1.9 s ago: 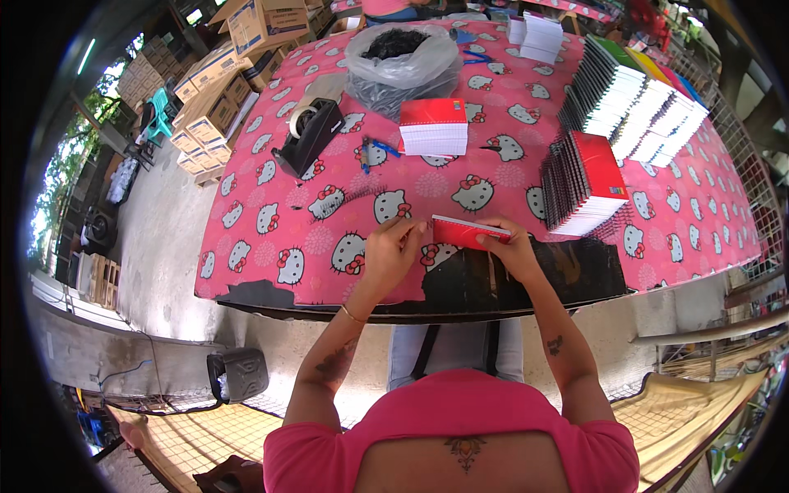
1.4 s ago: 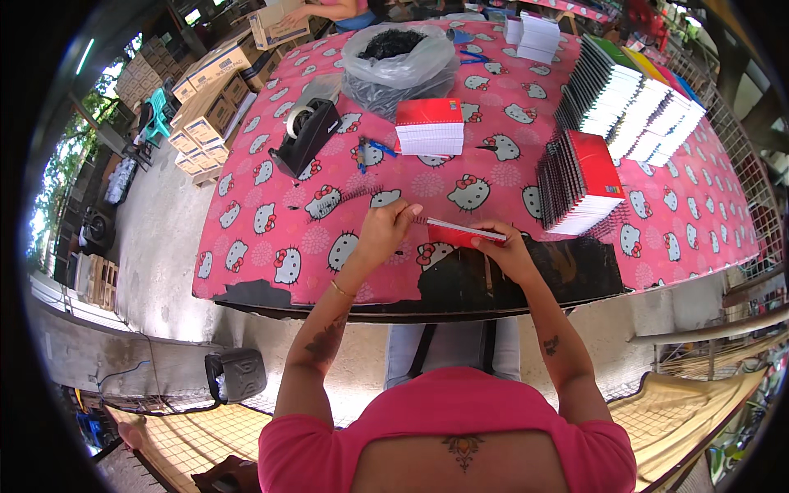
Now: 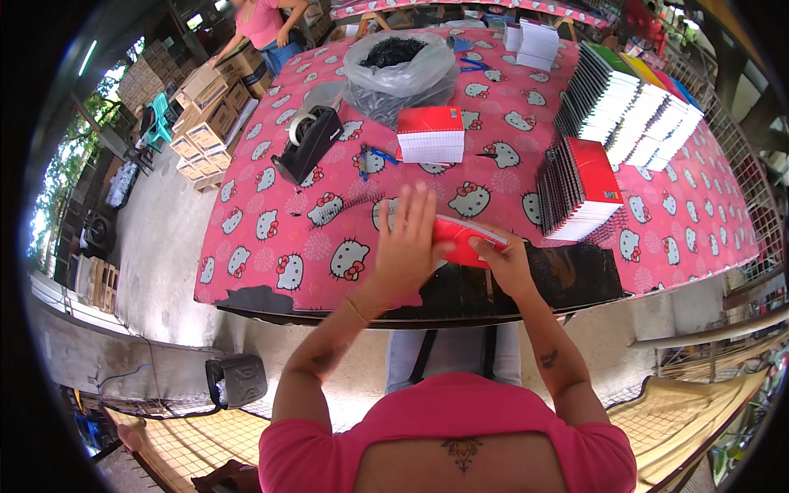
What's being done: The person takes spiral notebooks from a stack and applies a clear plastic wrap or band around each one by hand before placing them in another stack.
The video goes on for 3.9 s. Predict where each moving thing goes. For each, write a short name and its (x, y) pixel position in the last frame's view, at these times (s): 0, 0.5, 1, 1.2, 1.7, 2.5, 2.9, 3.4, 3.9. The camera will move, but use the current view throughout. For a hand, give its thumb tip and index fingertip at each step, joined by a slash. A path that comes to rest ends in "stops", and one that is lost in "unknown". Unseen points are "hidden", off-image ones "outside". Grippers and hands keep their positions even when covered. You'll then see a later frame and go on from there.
red spiral notebook: (466, 242) (467, 245) (460, 260) (461, 249) (470, 256) (453, 253) (469, 261) stops
black spiral binding coil: (436, 232) (443, 237) (449, 242) (448, 236) (466, 246) (454, 244) (462, 258) (437, 244) (466, 249)
left hand: (452, 251)/(435, 209) (454, 244)/(427, 187) (470, 279)/(449, 224) (467, 283)/(456, 239) (482, 274)/(465, 222) (501, 275)/(481, 217) (478, 280)/(469, 245) (478, 259)/(479, 246) (475, 258)/(478, 233)
right hand: (475, 241)/(469, 226) (472, 242)/(466, 225) (467, 258)/(460, 239) (472, 257)/(468, 240) (470, 263)/(463, 247) (467, 266)/(462, 254) (466, 267)/(461, 256) (476, 266)/(474, 254) (478, 263)/(476, 253)

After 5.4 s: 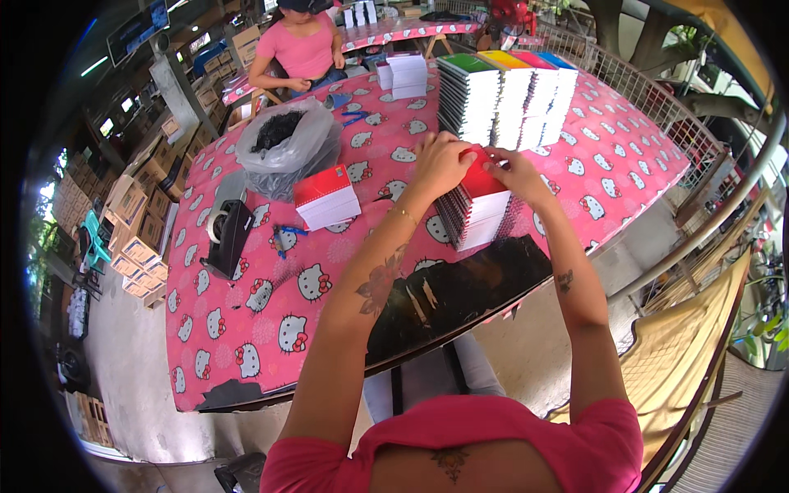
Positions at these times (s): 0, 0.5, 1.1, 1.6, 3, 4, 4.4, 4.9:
red spiral notebook: (322, 184) (322, 184) (393, 282) (399, 281) (403, 270) stops
black spiral binding coil: (276, 275) (276, 275) (278, 278) (290, 267) stops
left hand: (471, 150)/(466, 133) (328, 204)/(324, 193) (288, 279)/(282, 274) (300, 271)/(292, 266) (428, 416)/(428, 415) (426, 413)/(432, 411) (424, 413)/(431, 411) (419, 417)/(425, 413)
right hand: (485, 165)/(491, 145) (463, 234)/(458, 214) (405, 282)/(403, 266) (404, 285)/(399, 274) (451, 408)/(449, 403) (446, 407)/(445, 404) (443, 409)/(440, 405) (452, 408)/(444, 406)

